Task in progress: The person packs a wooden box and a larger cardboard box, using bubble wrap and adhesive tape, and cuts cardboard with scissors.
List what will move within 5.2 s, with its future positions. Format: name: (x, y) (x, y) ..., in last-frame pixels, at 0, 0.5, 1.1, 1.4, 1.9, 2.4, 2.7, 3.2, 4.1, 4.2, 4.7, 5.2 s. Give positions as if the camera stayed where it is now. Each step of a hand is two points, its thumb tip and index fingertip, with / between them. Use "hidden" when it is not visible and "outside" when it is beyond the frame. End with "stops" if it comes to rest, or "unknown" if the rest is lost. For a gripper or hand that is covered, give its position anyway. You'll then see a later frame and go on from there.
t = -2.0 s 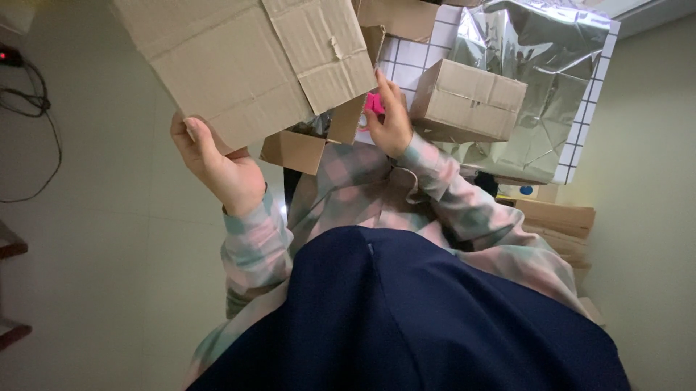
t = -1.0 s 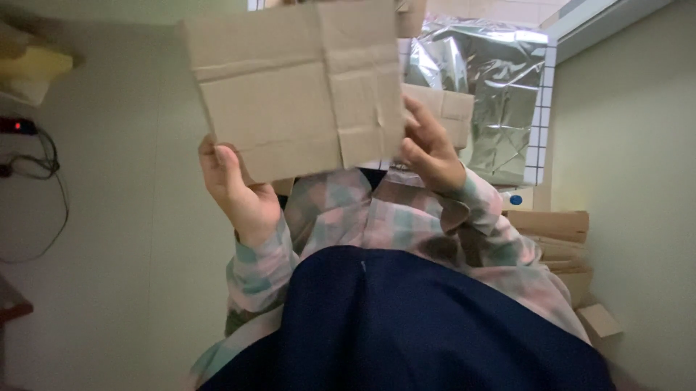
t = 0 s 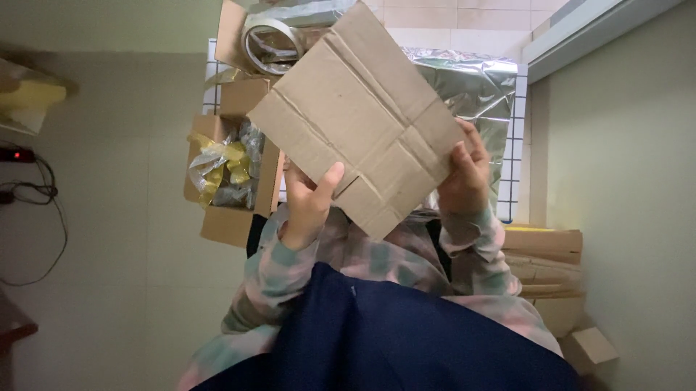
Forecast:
flat creased cardboard sheet: (361, 119) (359, 140) (338, 125) (248, 112) (265, 133) (290, 137) (298, 136) (292, 136) stops
small closed cardboard box: (405, 151) (405, 151) (405, 151) (405, 151) (405, 151) (405, 151) (405, 151) (405, 151) (390, 152) (391, 152) (395, 150) (441, 161)
left hand: (340, 166)/(324, 138) (326, 162)/(316, 131) (279, 206)/(267, 166) (174, 205)/(165, 172) (204, 166)/(196, 145) (234, 173)/(208, 148) (246, 177)/(224, 152) (295, 205)/(278, 174) (377, 187)/(358, 143) (377, 186)/(360, 142) (380, 187)/(360, 143) (428, 218)/(407, 164)
right hand: (459, 142)/(454, 120) (415, 173)/(413, 142) (390, 192)/(386, 158) (293, 208)/(283, 153) (278, 201)/(277, 145) (295, 203)/(299, 150) (310, 199)/(308, 150) (327, 197)/(323, 158) (405, 188)/(439, 142) (403, 189)/(440, 141) (409, 186)/(444, 141) (451, 196)/(504, 153)

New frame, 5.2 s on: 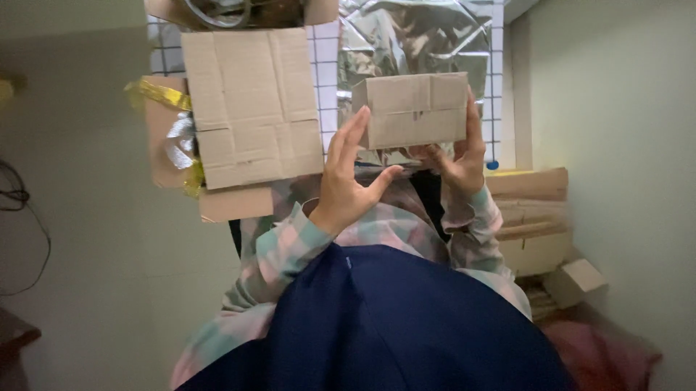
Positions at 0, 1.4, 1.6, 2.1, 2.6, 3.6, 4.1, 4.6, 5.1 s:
small closed cardboard box: (413, 111) (430, 60) (429, 60) (424, 61) (420, 62) (418, 65) (417, 67) (415, 66) (420, 48)
left hand: (399, 168)/(368, 111) (410, 100)/(384, 54) (407, 101)/(383, 56) (407, 98)/(379, 58) (402, 102)/(375, 63) (390, 116)/(369, 74) (391, 118)/(374, 78) (388, 122)/(375, 80) (397, 110)/(384, 59)
right hand: (424, 143)/(473, 89) (437, 87)/(471, 46) (437, 85)/(463, 51) (430, 92)/(463, 55) (427, 92)/(455, 63) (432, 106)/(467, 72) (428, 111)/(458, 85) (425, 111)/(455, 86) (438, 104)/(465, 69)

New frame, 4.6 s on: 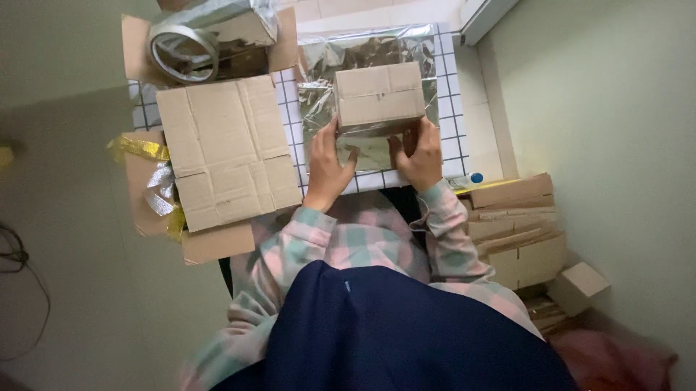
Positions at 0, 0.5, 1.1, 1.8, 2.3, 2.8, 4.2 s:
small closed cardboard box: (378, 98) (384, 80) (386, 86) (382, 88) (381, 89) (379, 90) (380, 98)
left hand: (356, 151)/(337, 116) (363, 140)/(342, 97) (362, 135)/(342, 102) (361, 148)/(340, 112) (359, 148)/(340, 116) (361, 153)/(339, 121) (359, 153)/(339, 126)
right hand: (390, 138)/(413, 113) (402, 130)/(421, 96) (401, 120)/(418, 100) (409, 135)/(423, 103) (403, 131)/(420, 104) (408, 130)/(420, 103) (405, 139)/(414, 116)

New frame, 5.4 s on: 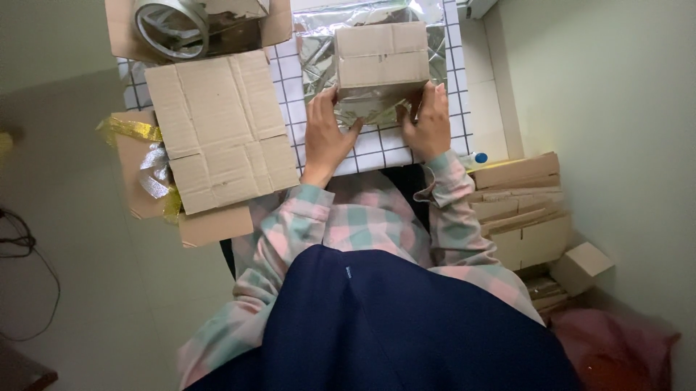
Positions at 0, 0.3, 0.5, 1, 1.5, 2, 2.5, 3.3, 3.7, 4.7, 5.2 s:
right hand: (401, 111)/(419, 88) (402, 110)/(417, 86) (402, 113)/(420, 83) (399, 109)/(418, 80) (404, 113)/(418, 83) (406, 117)/(419, 84) (406, 115)/(419, 82) (406, 115)/(418, 86) (406, 117)/(419, 85) (405, 109)/(417, 87) (420, 107)/(420, 90)

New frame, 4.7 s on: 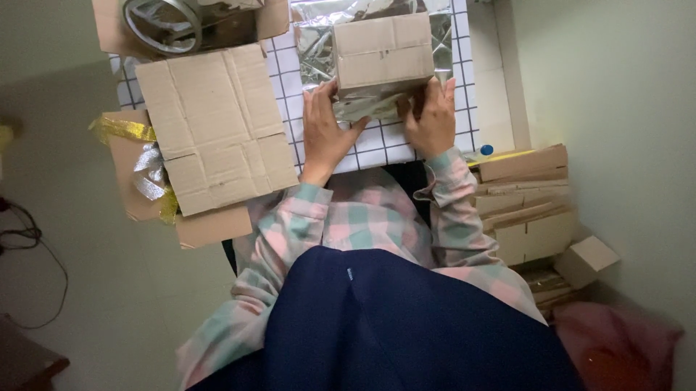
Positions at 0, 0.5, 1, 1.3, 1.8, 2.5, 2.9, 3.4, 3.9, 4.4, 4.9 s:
left hand: (368, 121)/(336, 80) (367, 114)/(324, 79) (366, 125)/(334, 86) (367, 124)/(335, 86) (365, 122)/(339, 90) (367, 124)/(340, 94) (360, 125)/(339, 94) (359, 124)/(338, 90) (363, 122)/(337, 91) (363, 123)/(330, 85) (366, 124)/(340, 89)
right hand: (408, 103)/(421, 80) (424, 102)/(424, 84) (409, 108)/(421, 77) stops

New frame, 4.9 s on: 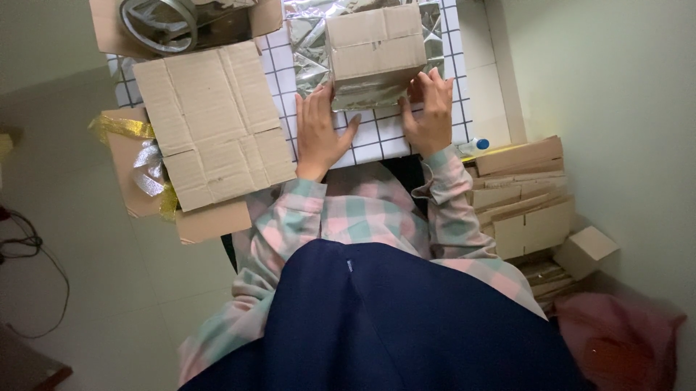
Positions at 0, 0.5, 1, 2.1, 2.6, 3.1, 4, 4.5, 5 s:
left hand: (360, 115)/(333, 81) (360, 115)/(333, 81) (357, 115)/(331, 79) (347, 118)/(327, 94) (348, 117)/(337, 108) (351, 111)/(349, 106) (362, 98)/(355, 105) (366, 94)/(360, 92) (353, 79)/(350, 42)
right hand: (403, 97)/(417, 75) (403, 97)/(419, 74) (402, 99)/(420, 75) (399, 100)/(405, 98) (391, 107)/(388, 104) (390, 100)/(394, 101) (387, 97)/(396, 83) (381, 70)/(378, 50) (381, 68)/(383, 45)

